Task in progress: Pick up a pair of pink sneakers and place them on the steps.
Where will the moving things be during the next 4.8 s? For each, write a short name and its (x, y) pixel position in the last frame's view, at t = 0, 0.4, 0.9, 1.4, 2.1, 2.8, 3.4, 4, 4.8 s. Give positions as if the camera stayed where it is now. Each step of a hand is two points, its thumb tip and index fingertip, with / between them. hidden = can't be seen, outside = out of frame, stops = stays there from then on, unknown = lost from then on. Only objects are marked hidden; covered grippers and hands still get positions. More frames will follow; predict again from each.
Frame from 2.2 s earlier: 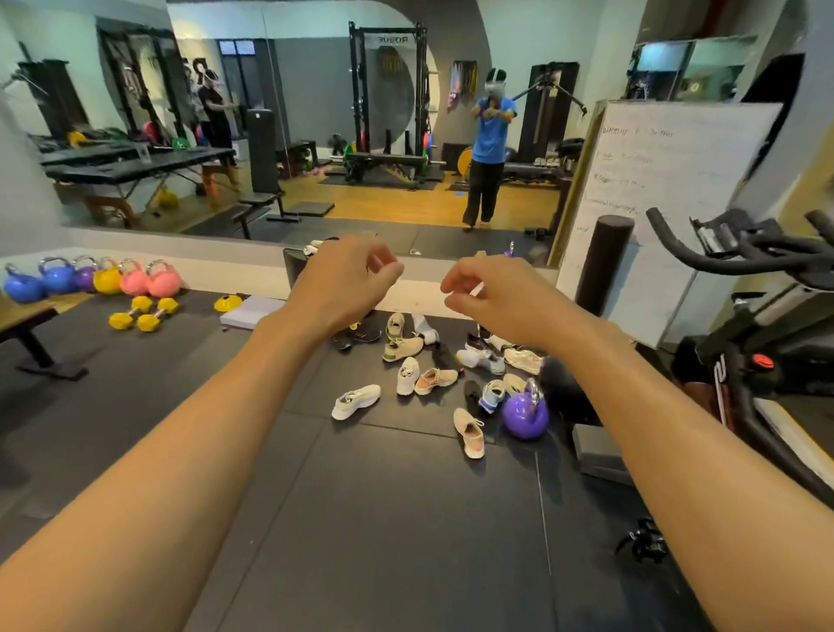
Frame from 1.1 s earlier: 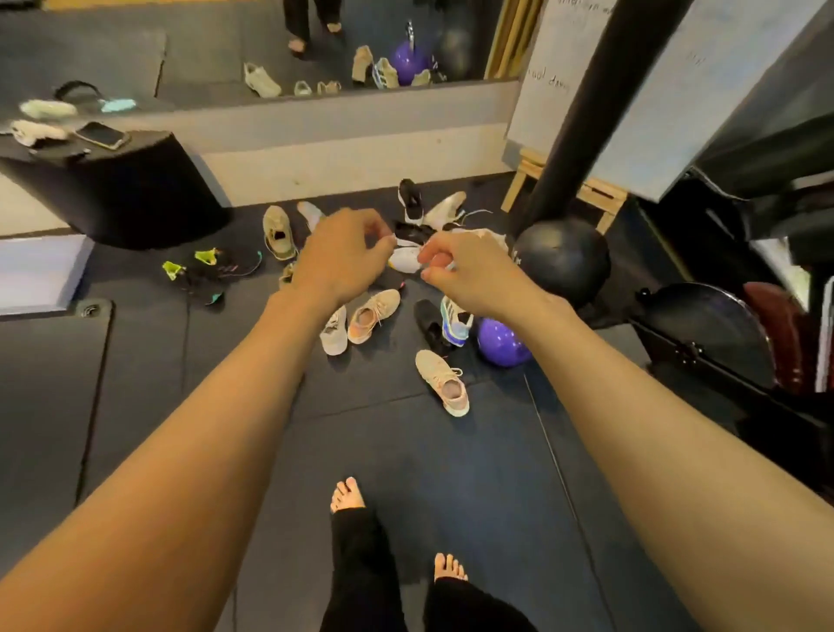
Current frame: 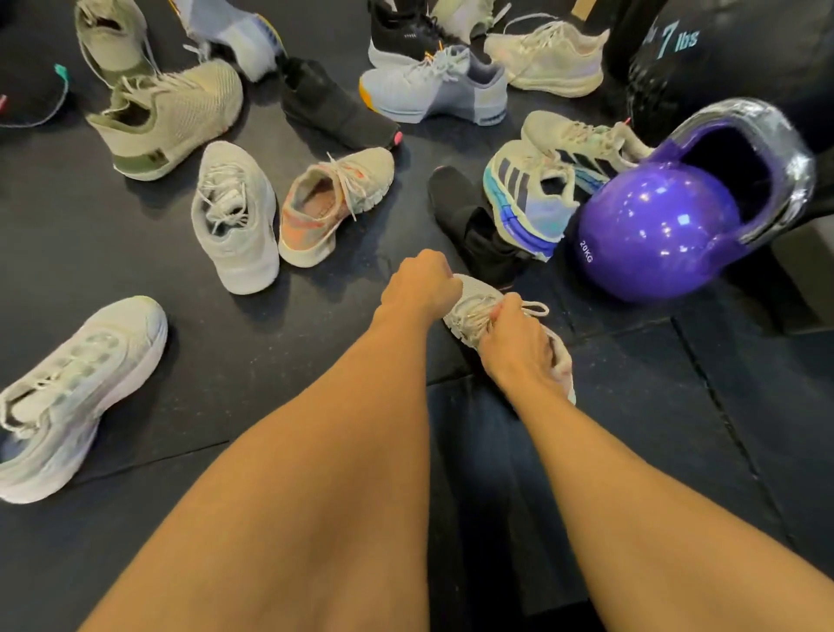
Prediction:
pink and beige sneaker: (495, 326) (407, 305) (411, 293) (405, 308) (451, 231) (432, 261) hidden hidden hidden
pink and beige sneaker: (335, 203) (333, 194) (337, 188) (269, 182) (361, 201) (361, 291) hidden hidden hidden
left hand: (447, 281)/(447, 277) (342, 236)/(347, 225) (329, 240)/(331, 210) (199, 209)/(228, 202) (357, 244)/(362, 234) (365, 282)/(359, 298) unknown
right hand: (499, 323)/(503, 309) (432, 284)/(443, 271) (405, 343)/(429, 317) (424, 359)/(430, 347) (488, 227)/(475, 228) (427, 289)/(438, 277) unknown

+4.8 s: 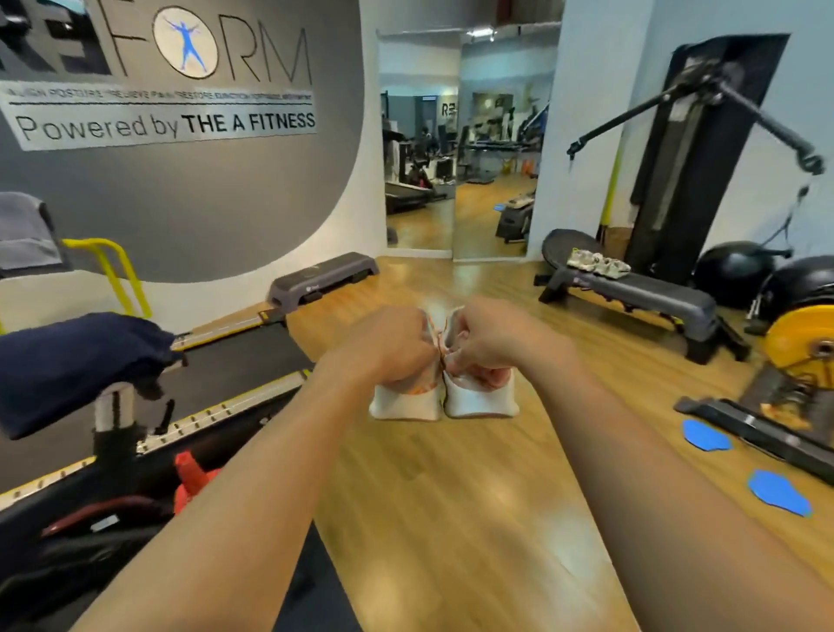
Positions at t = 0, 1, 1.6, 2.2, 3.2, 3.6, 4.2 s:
pink and beige sneaker: (477, 384) (605, 235) (626, 212) (636, 206) (653, 233) (650, 256) (647, 271)
pink and beige sneaker: (407, 388) (571, 232) (600, 211) (617, 208) (638, 237) (636, 258) (635, 267)
left hand: (421, 343)/(412, 354) (579, 216)/(576, 215) (606, 203)/(601, 202) (622, 203)/(620, 203) (637, 240)/(637, 241) (627, 262)/(633, 262) (628, 271)/(631, 272)
right hand: (452, 370)/(455, 355) (593, 226)/(597, 221) (620, 204)/(625, 204) (637, 205)/(636, 204) (649, 236)/(650, 236) (647, 260)/(646, 260) (642, 274)/(640, 275)

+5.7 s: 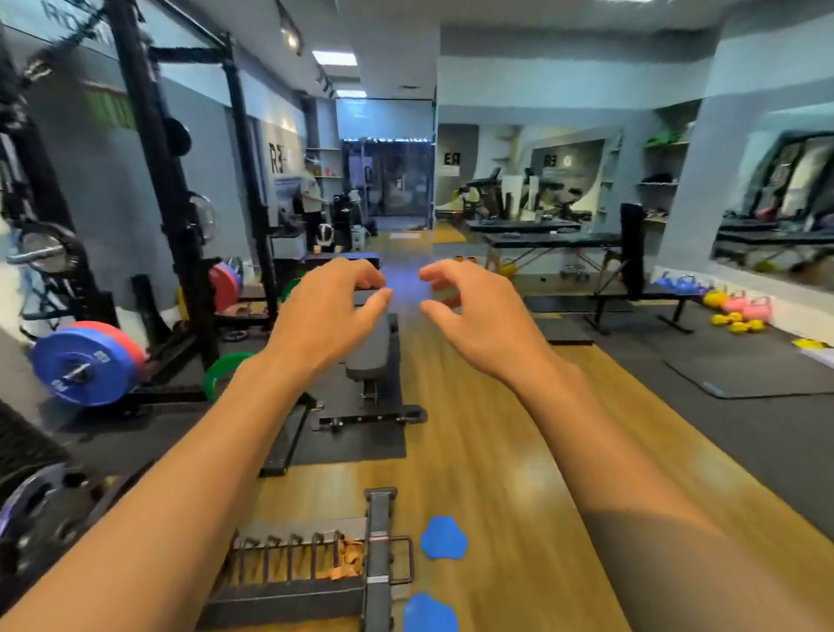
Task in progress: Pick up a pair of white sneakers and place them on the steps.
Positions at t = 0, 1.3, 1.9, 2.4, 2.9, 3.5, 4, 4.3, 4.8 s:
left hand: (389, 289)/(385, 285) outside outside outside outside outside outside outside outside
right hand: (424, 301)/(419, 274) outside outside outside outside outside outside outside outside

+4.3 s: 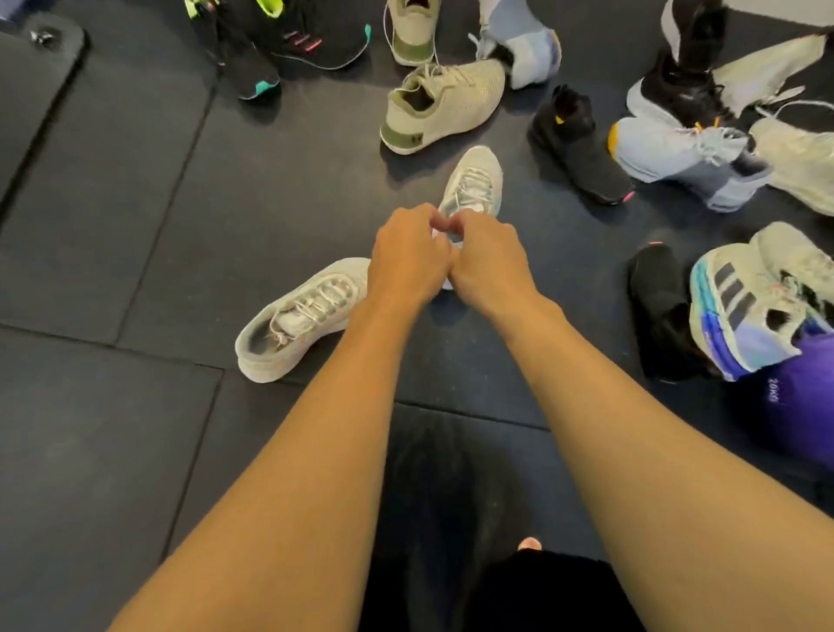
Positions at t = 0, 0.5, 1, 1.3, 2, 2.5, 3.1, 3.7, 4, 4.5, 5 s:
white sneaker: (305, 317) (305, 317) (318, 305) (299, 266) (310, 283) (320, 289) (373, 405) hidden hidden hidden hidden
white sneaker: (470, 198) (462, 230) (426, 276) (404, 275) (400, 198) (389, 277) (717, 390) hidden hidden hidden hidden
left hand: (436, 232)/(444, 224) (382, 268)/(382, 262) (287, 351)/(290, 348) (260, 302)/(277, 283) (320, 299)/(316, 303) (346, 353)/(335, 334) unknown
right hand: (451, 242)/(449, 226) (418, 287)/(440, 266) (391, 318)/(409, 290) (386, 309)/(393, 272) (423, 211)/(403, 199) (382, 336)/(384, 318) unknown

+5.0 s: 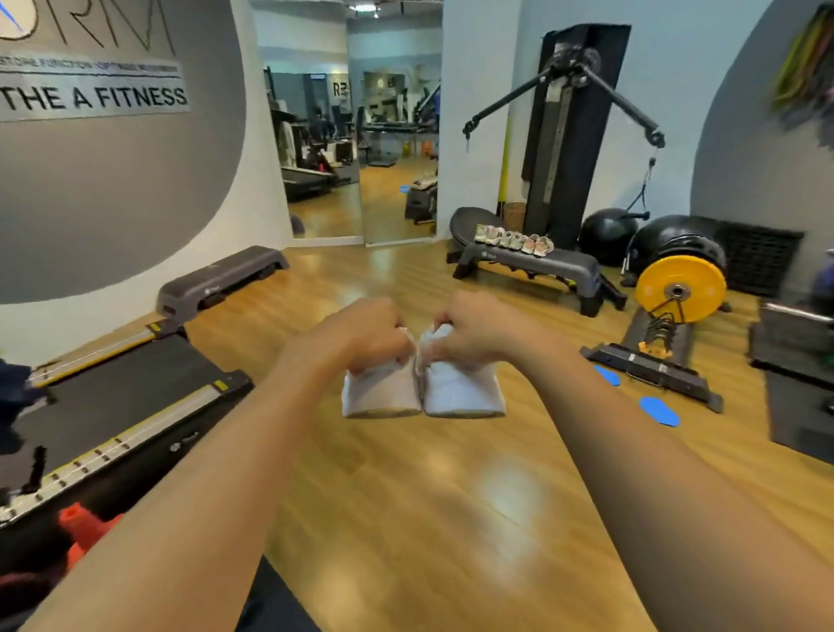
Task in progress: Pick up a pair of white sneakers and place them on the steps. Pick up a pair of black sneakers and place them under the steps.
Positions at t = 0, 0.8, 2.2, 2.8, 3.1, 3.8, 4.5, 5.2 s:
white sneaker: (383, 386) (502, 214) (553, 176) (563, 189) (560, 209) (556, 241) (567, 202) (567, 202)
white sneaker: (461, 384) (538, 226) (570, 184) (578, 196) (573, 215) (568, 247) (571, 227) (571, 227)
left hand: (405, 353)/(392, 354) (511, 214)/(506, 211) (556, 182)/(556, 182) (563, 198)/(563, 197) (559, 218)/(560, 218) (553, 248)/(555, 248) (581, 204)/(582, 206) (627, 118)/(628, 120)
right hand: (413, 348)/(436, 343) (525, 212)/(531, 214) (568, 180)/(572, 183) (575, 197)/(577, 197) (570, 216)/(572, 216) (564, 249)/(562, 249) (583, 204)/(583, 204) (624, 122)/(626, 120)

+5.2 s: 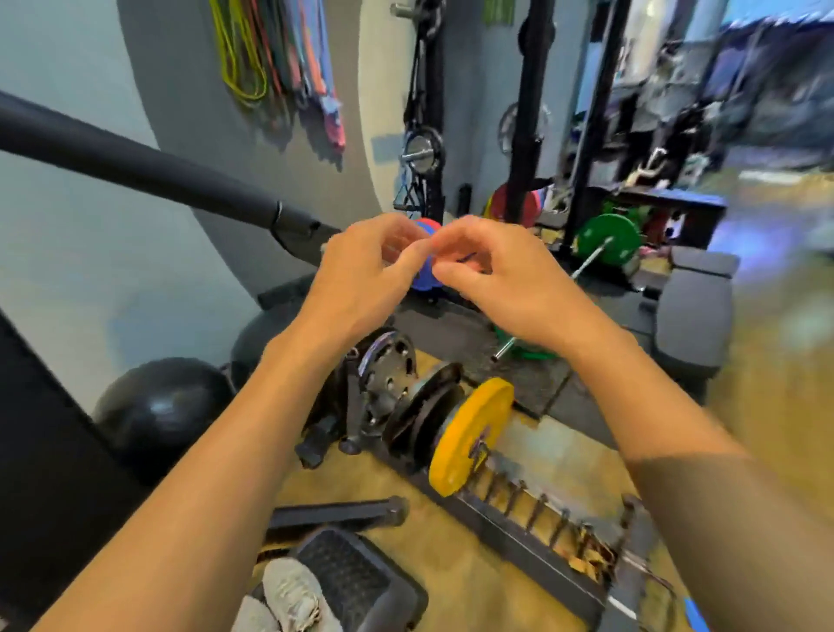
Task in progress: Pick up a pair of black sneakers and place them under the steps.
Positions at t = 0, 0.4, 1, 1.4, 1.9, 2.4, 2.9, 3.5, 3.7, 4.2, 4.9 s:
left hand: (428, 241)/(434, 245) outside unknown
right hand: (437, 266)/(424, 251) outside unknown

